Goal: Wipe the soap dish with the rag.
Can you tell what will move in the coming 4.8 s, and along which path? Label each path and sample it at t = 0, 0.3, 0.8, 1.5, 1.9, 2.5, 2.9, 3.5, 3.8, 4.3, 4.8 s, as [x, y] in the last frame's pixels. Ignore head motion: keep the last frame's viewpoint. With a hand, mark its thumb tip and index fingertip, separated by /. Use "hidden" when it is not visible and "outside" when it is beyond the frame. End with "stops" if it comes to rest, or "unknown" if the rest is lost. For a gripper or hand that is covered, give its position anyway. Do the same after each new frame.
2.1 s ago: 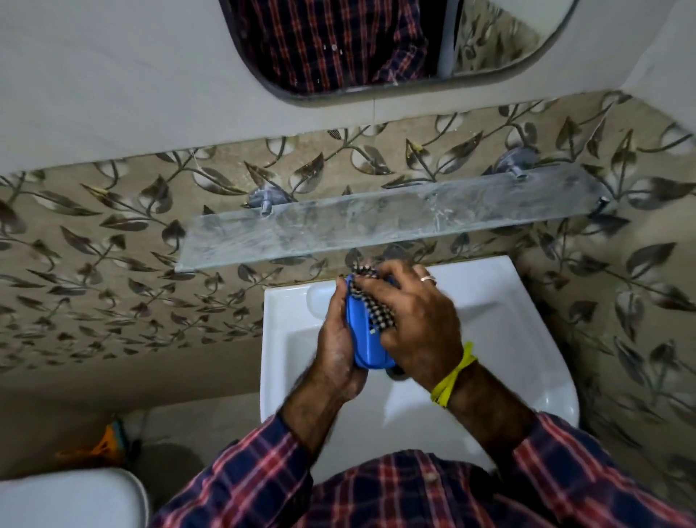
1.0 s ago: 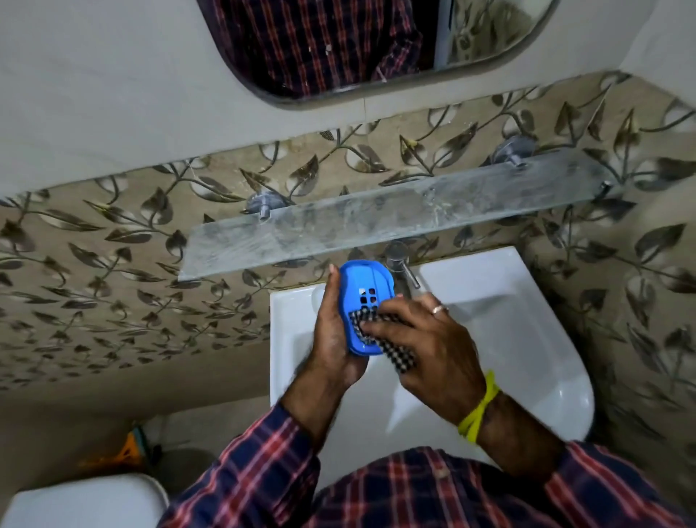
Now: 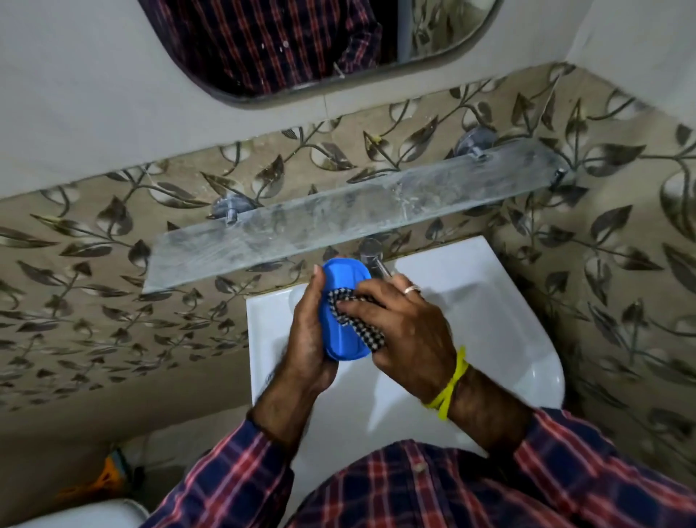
blue slotted soap dish: [347, 309] [350, 319] [339, 310] [342, 305] [332, 299] [339, 314] [332, 316] [338, 315] [338, 308] [345, 314] [338, 287]
black and white checkered rag: [355, 316] [360, 304] [362, 307] [375, 330] [381, 338] [367, 294] [374, 294] [367, 297] [374, 280] [361, 276] [379, 325]
left hand: [323, 269]/[364, 276] [323, 278]/[360, 280] [321, 277]/[334, 268] [316, 275]/[326, 267] [303, 272]/[313, 266] [343, 306]/[341, 305] [329, 299]/[329, 296] [352, 317]/[337, 301] [348, 314]/[334, 292] [355, 296]/[353, 296] [339, 284]/[336, 274]
right hand: [377, 323]/[343, 297] [377, 314]/[346, 282] [376, 315]/[354, 294] [382, 342]/[364, 325] [400, 346]/[366, 326] [384, 303]/[345, 273] [359, 287]/[349, 258] [357, 295]/[343, 270] [370, 283]/[349, 261] [362, 269]/[338, 257] [370, 274]/[369, 264]

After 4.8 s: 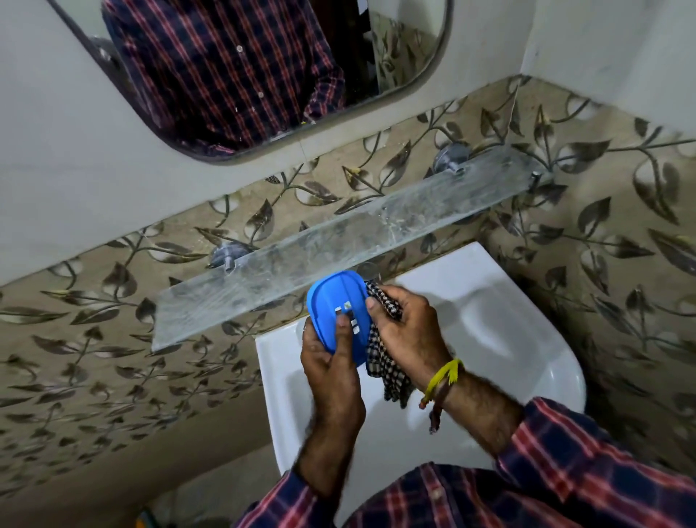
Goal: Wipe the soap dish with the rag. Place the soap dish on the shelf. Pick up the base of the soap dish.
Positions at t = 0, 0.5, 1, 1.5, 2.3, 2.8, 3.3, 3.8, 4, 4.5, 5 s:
blue slotted soap dish: [340, 316] [334, 292] [339, 334] [342, 364] [323, 274] [318, 244] stops
black and white checkered rag: [384, 348] [384, 375] [421, 369] [411, 385] [403, 343] [408, 341] [408, 348] [434, 352] [426, 350] [426, 359] [406, 362]
white soap dish base: hidden hidden [297, 343] [297, 343] [297, 343] [297, 343] [297, 343] [290, 329] [307, 336] [369, 352] [433, 358]
left hand: [339, 314]/[335, 305] [329, 300]/[324, 294] [342, 353]/[336, 353] [328, 389]/[324, 386] [312, 305]/[307, 296] [309, 265]/[289, 244] [330, 354]/[291, 321] [332, 354]/[313, 320] [326, 363]/[348, 338] [362, 384]/[340, 328] [377, 337]/[366, 311]
right hand: [368, 299]/[366, 289] [364, 323]/[354, 324] [393, 336]/[390, 338] [390, 358]/[390, 356] [391, 306]/[388, 306] [394, 306]/[392, 307] [385, 325]/[391, 318] [412, 323]/[416, 321] [402, 324]/[413, 321] [403, 329]/[413, 320] [377, 333]/[374, 330]

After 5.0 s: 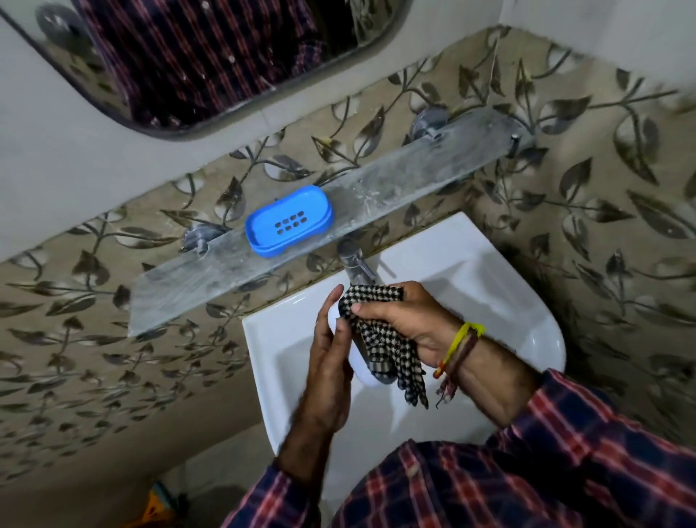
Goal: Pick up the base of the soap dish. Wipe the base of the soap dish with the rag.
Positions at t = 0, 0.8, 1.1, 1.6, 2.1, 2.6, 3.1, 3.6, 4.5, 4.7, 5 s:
black and white checkered rag: [384, 337] [381, 349] [381, 353] [382, 367] [371, 353] [362, 355] [354, 365] [357, 329] [370, 334] [371, 337] [380, 346]
white soap dish base: [353, 344] [297, 317] [288, 327] [278, 331] [272, 335] [266, 334] [249, 325] [264, 336] [257, 330] [257, 335] [247, 336]
left hand: [352, 314]/[344, 289] [326, 291]/[369, 283] [323, 288]/[369, 282] [320, 284]/[361, 283] [318, 282]/[352, 280] [311, 277]/[344, 281] [307, 277]/[337, 281] [324, 287]/[357, 290] [326, 289]/[347, 275] [326, 296]/[349, 281] [306, 294]/[335, 282]
right hand: [353, 311]/[351, 308] [347, 316]/[339, 311] [349, 321]/[341, 321] [345, 341]/[339, 345] [354, 358]/[340, 359] [368, 353]/[335, 349] [364, 347]/[347, 355] [361, 330]/[349, 318] [343, 295]/[329, 293] [342, 302]/[333, 296] [342, 316]/[341, 310]

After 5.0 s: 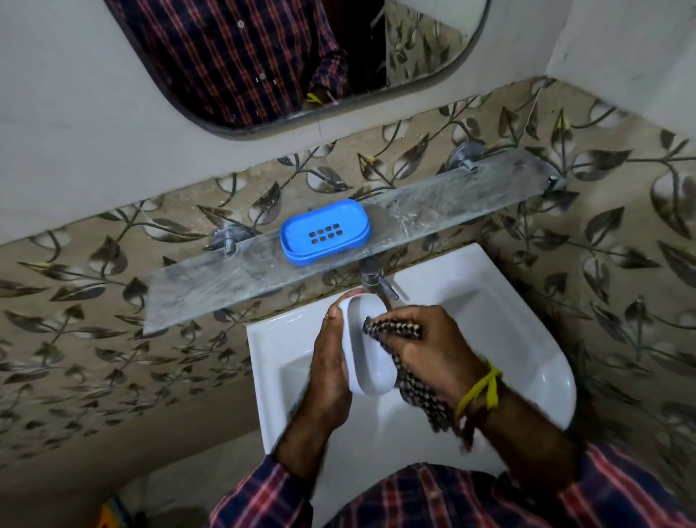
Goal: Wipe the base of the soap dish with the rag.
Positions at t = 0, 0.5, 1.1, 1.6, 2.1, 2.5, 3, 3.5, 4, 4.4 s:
black and white checkered rag: [410, 368] [372, 342] [367, 367] [364, 353] [368, 328] [361, 346] [370, 355] [395, 401] [425, 388] [421, 349]
white soap dish base: [368, 344] [371, 356] [364, 344] [362, 336] [368, 345] [361, 344] [365, 343] [355, 324] [339, 335] [352, 373]
left hand: [336, 307]/[362, 297] [340, 316]/[382, 311] [331, 305]/[380, 312] [327, 300]/[371, 307] [326, 308]/[372, 299] [337, 302]/[361, 303] [344, 301]/[363, 301] [352, 289]/[367, 282] [358, 309]/[341, 289] [385, 366]/[349, 332]
right hand: [372, 333]/[370, 326] [373, 348]/[351, 340] [371, 371]/[344, 367] [373, 357]/[351, 355] [380, 337]/[358, 325] [375, 345]/[353, 339] [391, 353]/[369, 353] [356, 364]/[347, 362] [392, 362]/[382, 358] [402, 339]/[391, 324]

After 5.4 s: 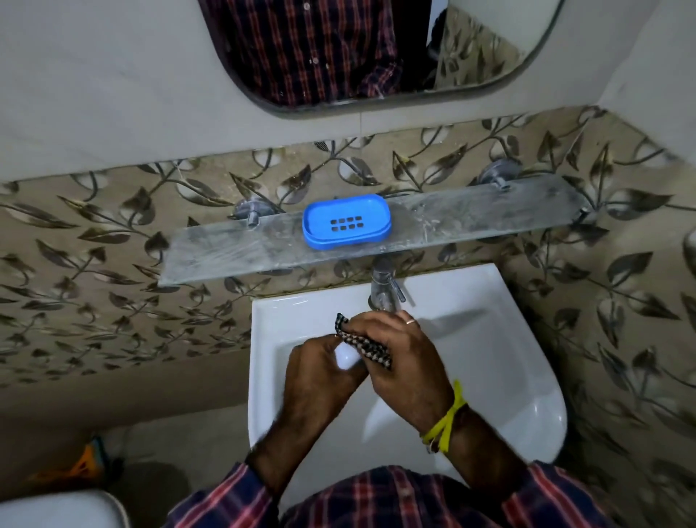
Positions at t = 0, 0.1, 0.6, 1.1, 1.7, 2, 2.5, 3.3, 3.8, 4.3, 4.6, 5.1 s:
black and white checkered rag: [364, 344] [361, 353] [358, 354] [360, 363] [358, 358] [371, 363] [363, 364] [358, 331] [372, 328] [368, 344] [364, 339] [346, 344]
white soap dish base: [348, 355] [342, 354] [326, 347] [321, 346] [316, 348] [320, 352] [315, 358] [332, 337] [337, 340] [327, 343] [341, 357] [323, 335]
left hand: [370, 352]/[364, 360] [366, 355]/[363, 356] [359, 350]/[344, 354] [354, 356]/[326, 364] [354, 361]/[323, 364] [354, 365]/[319, 367] [342, 377]/[312, 367] [369, 347]/[346, 325] [358, 348]/[335, 337] [341, 346]/[327, 322] [358, 364]/[339, 331] [352, 348]/[335, 326]
right hand: [368, 348]/[344, 326] [372, 355]/[342, 328] [374, 351]/[344, 328] [375, 363]/[345, 337] [371, 358]/[342, 335] [384, 360]/[357, 338] [375, 363]/[349, 338] [360, 335]/[339, 312] [375, 328]/[355, 304] [365, 340]/[351, 316] [347, 345]/[343, 319] [355, 345]/[327, 319]

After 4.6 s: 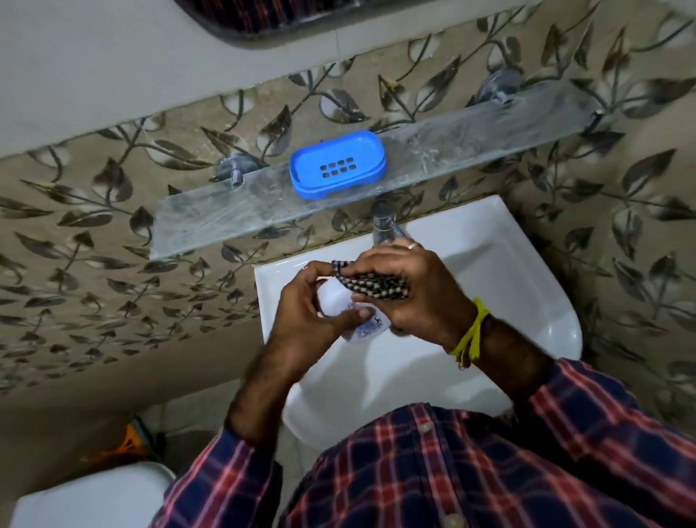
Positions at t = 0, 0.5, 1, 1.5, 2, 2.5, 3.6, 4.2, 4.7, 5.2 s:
black and white checkered rag: [372, 284] [355, 292] [371, 278] [365, 284] [374, 262] [393, 249] [373, 260] [381, 281] [387, 306] [379, 278]
white soap dish base: [351, 306] [330, 288] [325, 276] [316, 283] [344, 286] [355, 275] [369, 288] [364, 280] [356, 276] [363, 288]
left hand: [369, 311]/[346, 281] [361, 296]/[341, 278] [359, 289]/[327, 279] [345, 293]/[315, 279] [362, 303]/[331, 281] [373, 286]/[352, 270] [346, 269]/[364, 262] [336, 271]/[354, 266] [326, 267]/[353, 261] [331, 271]/[351, 267]
right hand: [355, 293]/[347, 267] [364, 292]/[331, 270] [372, 277]/[351, 252] [365, 283]/[343, 256] [359, 279]/[350, 246] [371, 246]/[363, 220] [379, 265]/[360, 239] [394, 286]/[368, 264] [395, 315]/[370, 293] [392, 289]/[366, 265]

